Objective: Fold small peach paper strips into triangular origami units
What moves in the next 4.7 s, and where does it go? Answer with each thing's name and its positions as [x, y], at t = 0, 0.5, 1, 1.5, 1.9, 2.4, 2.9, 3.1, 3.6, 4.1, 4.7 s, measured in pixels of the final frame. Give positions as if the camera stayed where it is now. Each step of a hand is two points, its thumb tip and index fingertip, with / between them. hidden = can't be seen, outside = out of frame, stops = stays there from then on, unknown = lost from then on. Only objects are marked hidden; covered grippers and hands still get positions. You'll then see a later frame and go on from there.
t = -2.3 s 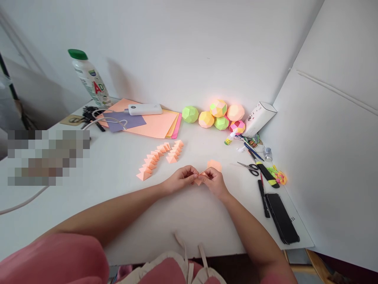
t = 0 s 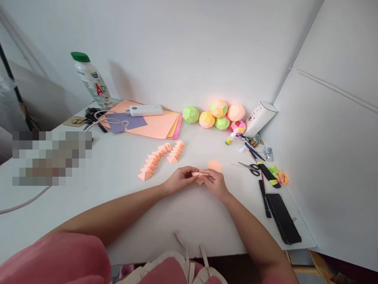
left hand: [211, 174]/[213, 172] [210, 173]/[210, 170] [210, 173]/[209, 175] [209, 173]/[207, 176] [205, 170]/[204, 171] [208, 173]/[206, 177] [207, 179]/[207, 180] [206, 176]/[205, 177] [206, 172]/[204, 174] [207, 167]/[205, 165] [209, 171]/[210, 169]
right hand: [213, 174]/[211, 172] [213, 174]/[210, 173] [213, 175]/[210, 175] [213, 175]/[210, 176] [214, 174]/[211, 174] [212, 176]/[210, 176] [214, 179]/[214, 181] [217, 175]/[218, 177] [216, 172]/[217, 176] [216, 170]/[214, 171] [212, 176]/[213, 164]

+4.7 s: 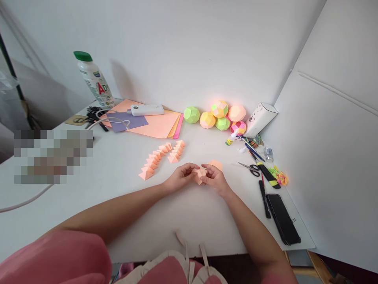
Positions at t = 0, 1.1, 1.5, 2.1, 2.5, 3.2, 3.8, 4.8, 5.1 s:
small peach origami paper: [200, 175] [200, 176] [199, 177] stops
left hand: [209, 171]/[210, 168] [211, 173]/[213, 176] [211, 174]/[212, 178] [210, 175]/[211, 178] [211, 174]/[212, 177] [211, 173]/[208, 177] [210, 173]/[207, 177] [210, 177]/[208, 179] [208, 173]/[205, 176]
right hand: [213, 175]/[213, 164] [215, 173]/[218, 171] [215, 173]/[215, 173] [216, 173]/[216, 174] [219, 170]/[217, 173] [214, 174]/[211, 176] [214, 174]/[211, 177] [212, 177]/[212, 179] [216, 176]/[218, 177]

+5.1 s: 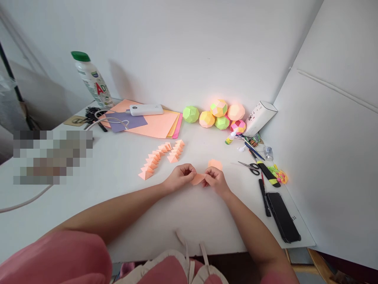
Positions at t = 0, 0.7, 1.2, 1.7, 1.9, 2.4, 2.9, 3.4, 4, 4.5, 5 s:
left hand: [208, 172]/[205, 175] [209, 167]/[206, 170] [207, 167]/[205, 169] [210, 171]/[210, 163] [210, 171]/[211, 164] [210, 172]/[213, 168] stops
right hand: [216, 175]/[218, 176] [219, 167]/[219, 170] [220, 165]/[219, 168] [216, 170]/[215, 169] [216, 171]/[214, 170] [215, 172]/[213, 171] [214, 174]/[213, 173] [214, 174]/[212, 173] [213, 174]/[210, 174] [210, 176]/[209, 174] [213, 175]/[210, 176]

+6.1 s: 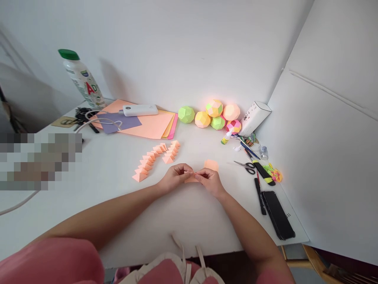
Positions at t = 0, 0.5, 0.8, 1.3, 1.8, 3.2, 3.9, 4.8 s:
left hand: [204, 170]/[203, 174] [206, 172]/[196, 179] [206, 173]/[203, 179] [204, 168]/[204, 171] [206, 171]/[207, 167] [206, 173]/[207, 168] [205, 171]/[206, 168] [205, 171]/[204, 174]
right hand: [207, 174]/[207, 176] [211, 171]/[211, 174] [209, 173]/[209, 175] [211, 171]/[207, 166] [210, 172]/[208, 167] [210, 173]/[207, 171] [208, 175]/[204, 173] [209, 174]/[208, 175]

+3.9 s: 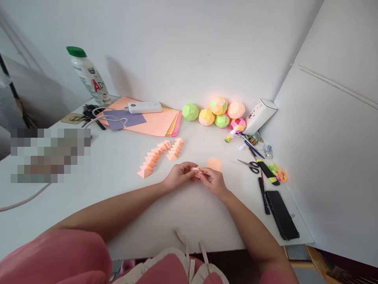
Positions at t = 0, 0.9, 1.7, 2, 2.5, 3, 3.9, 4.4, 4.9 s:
left hand: [209, 169]/[210, 166] [208, 169]/[207, 173] [210, 174]/[207, 176] [208, 171]/[205, 173] [209, 166]/[205, 174] [209, 167]/[206, 173] [208, 167]/[207, 161] [209, 169]/[205, 169] [208, 166]/[208, 168]
right hand: [212, 173]/[208, 171] [212, 172]/[212, 173] [212, 175]/[213, 178] [218, 170]/[218, 173] [217, 173]/[212, 174] [214, 173]/[212, 166] [215, 170]/[213, 168] [216, 169]/[213, 168] [213, 177]/[206, 173]

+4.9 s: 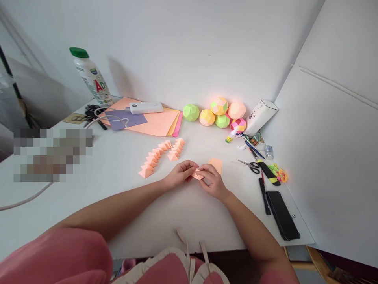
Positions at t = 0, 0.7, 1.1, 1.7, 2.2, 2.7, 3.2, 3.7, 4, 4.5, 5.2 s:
left hand: [208, 166]/[209, 168] [211, 169]/[210, 166] [212, 171]/[212, 170] [212, 173]/[211, 174] [210, 173]/[207, 178] [211, 173]/[205, 178] [210, 170]/[204, 176] [208, 165]/[210, 173] [210, 168]/[214, 170] [211, 173]/[215, 168] [209, 175]/[214, 170]
right hand: [213, 177]/[207, 173] [212, 174]/[208, 176] [211, 172]/[214, 174] [213, 171]/[214, 173] [214, 170]/[214, 173] [212, 174]/[213, 177] [213, 175]/[215, 178] [214, 174]/[213, 174] [213, 173]/[211, 174] [214, 172]/[217, 166] [213, 178]/[207, 170]

